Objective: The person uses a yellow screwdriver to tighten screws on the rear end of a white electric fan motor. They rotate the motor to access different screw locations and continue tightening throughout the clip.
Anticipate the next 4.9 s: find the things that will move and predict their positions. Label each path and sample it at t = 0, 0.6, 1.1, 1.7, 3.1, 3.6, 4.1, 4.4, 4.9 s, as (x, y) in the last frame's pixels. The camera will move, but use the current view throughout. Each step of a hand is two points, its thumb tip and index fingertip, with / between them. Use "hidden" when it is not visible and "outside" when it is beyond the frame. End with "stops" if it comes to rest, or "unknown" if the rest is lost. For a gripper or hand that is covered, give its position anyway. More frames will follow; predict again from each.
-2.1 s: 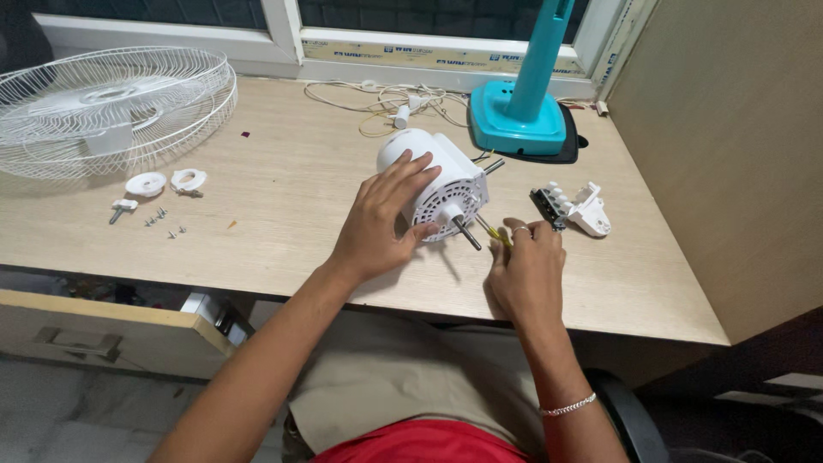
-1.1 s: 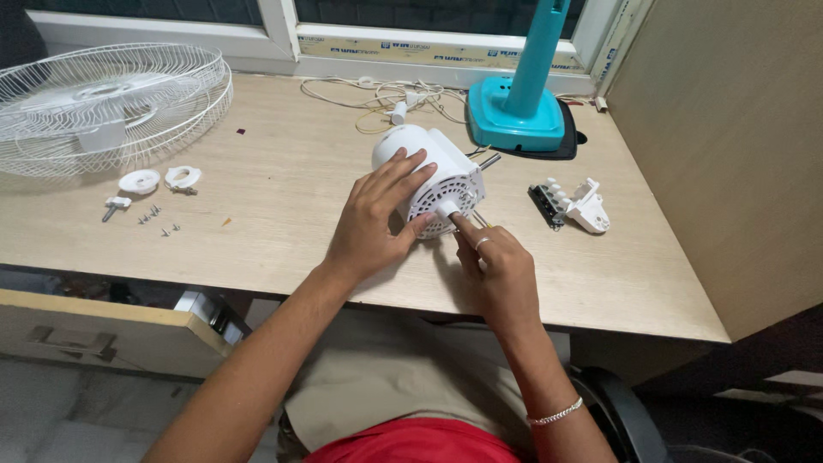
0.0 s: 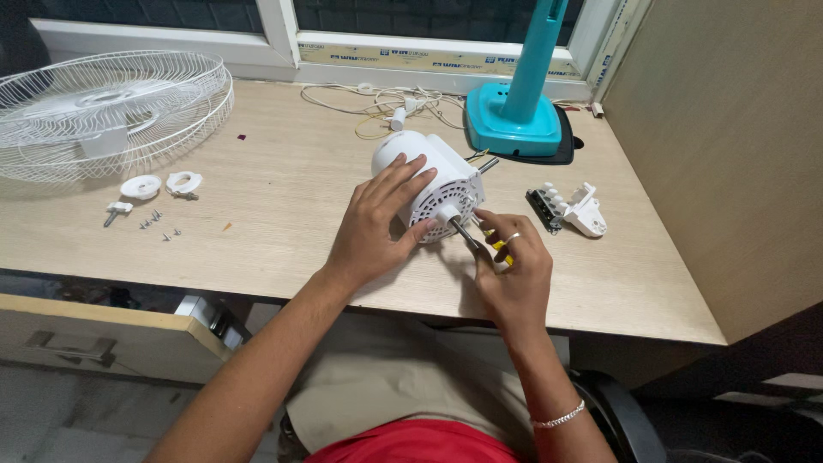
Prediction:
white fan motor: (428, 184) (429, 182) (452, 177) (455, 179) (407, 188) (415, 180) (412, 180) (400, 173) (378, 167)
left hand: (438, 227)/(434, 173) (425, 211)/(427, 168) (418, 205)/(392, 172) (424, 238)/(439, 175) (392, 199)/(366, 140) (428, 241)/(360, 148) (421, 232)/(362, 151) (404, 218)/(353, 147) (413, 221)/(343, 147)
right hand: (475, 247)/(473, 218) (484, 247)/(472, 229) (490, 245)/(498, 209) (497, 214)/(512, 182) (446, 124)/(460, 118) (430, 219)/(489, 165) (428, 233)/(445, 204) (422, 246)/(436, 202) (411, 264)/(418, 209)

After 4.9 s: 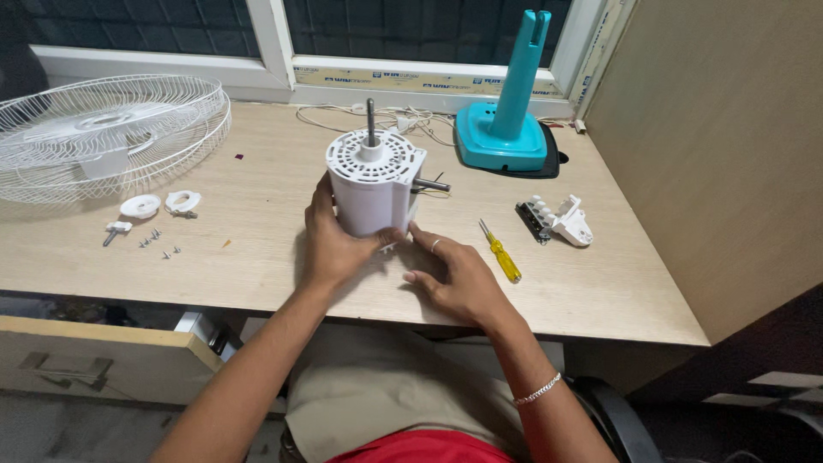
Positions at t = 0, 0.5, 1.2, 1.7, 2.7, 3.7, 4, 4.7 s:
white fan motor: (373, 185) (371, 186) (371, 185) (372, 183) (457, 154) (587, 143) (592, 144) (585, 143)
left hand: (407, 236)/(339, 167) (406, 237)/(341, 171) (408, 240)/(338, 167) (413, 239)/(327, 163) (471, 202)/(430, 139) (554, 172)/(553, 136) (536, 151)/(537, 134) (460, 116)/(463, 130)
right hand: (406, 277)/(412, 225) (402, 281)/(408, 227) (401, 281)/(407, 227) (403, 275)/(412, 231) (469, 181)/(502, 136) (602, 162)/(627, 146) (608, 162)/(631, 144) (616, 138)/(638, 130)

